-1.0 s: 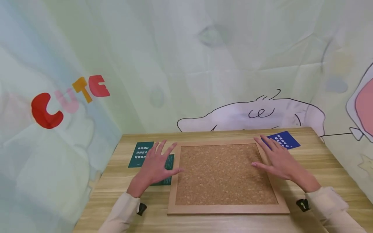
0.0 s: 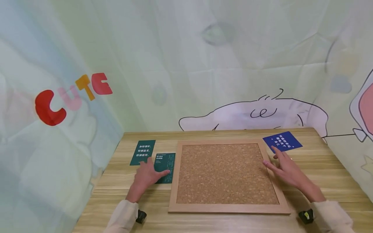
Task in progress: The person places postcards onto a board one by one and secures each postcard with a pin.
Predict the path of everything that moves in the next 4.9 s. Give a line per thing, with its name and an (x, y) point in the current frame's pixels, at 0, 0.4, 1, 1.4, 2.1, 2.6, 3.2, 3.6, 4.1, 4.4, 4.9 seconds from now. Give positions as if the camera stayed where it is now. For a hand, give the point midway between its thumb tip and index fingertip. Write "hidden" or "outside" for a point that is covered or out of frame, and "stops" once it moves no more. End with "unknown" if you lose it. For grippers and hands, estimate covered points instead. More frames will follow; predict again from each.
teal postcard with small white text and large outlined characters: (163, 168) (163, 168) (161, 170) (160, 168) (165, 158) (180, 158) (189, 158) (191, 159) stops
left hand: (153, 163) (152, 166) (150, 168) (150, 166) (157, 153) (171, 151) (180, 152) (182, 154) (184, 156) stops

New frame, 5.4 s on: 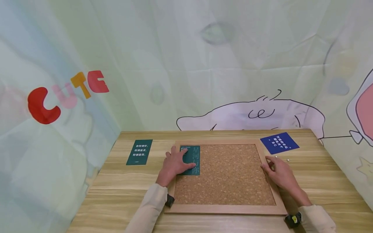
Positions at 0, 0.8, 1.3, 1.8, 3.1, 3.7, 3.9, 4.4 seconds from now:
small white pushpin: hidden hidden hidden hidden (291, 166) (278, 152) (269, 146) (247, 140)
right hand: (255, 160) (258, 159) (271, 160) (280, 165) (283, 166) (269, 153) (260, 147) (239, 140)

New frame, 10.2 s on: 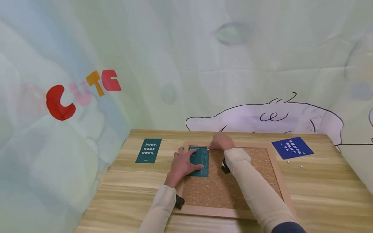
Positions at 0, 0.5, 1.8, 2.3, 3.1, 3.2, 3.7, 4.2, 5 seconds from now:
right hand: (204, 145) (204, 146) (206, 135) (235, 138) (265, 159) (270, 161) (283, 168) (294, 158) (292, 138)

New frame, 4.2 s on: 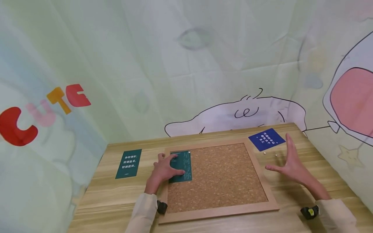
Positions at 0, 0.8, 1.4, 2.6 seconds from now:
right hand: (268, 149) (265, 130) (258, 135) (257, 137)

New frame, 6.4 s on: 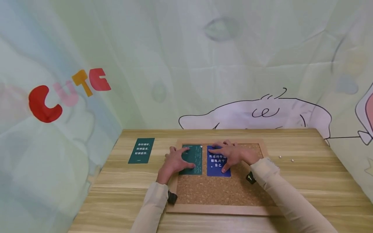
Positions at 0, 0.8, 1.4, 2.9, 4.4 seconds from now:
left hand: (185, 156) (204, 164) (218, 190) (219, 194) (220, 193)
right hand: (206, 159) (207, 159) (208, 159) (212, 153) (282, 160)

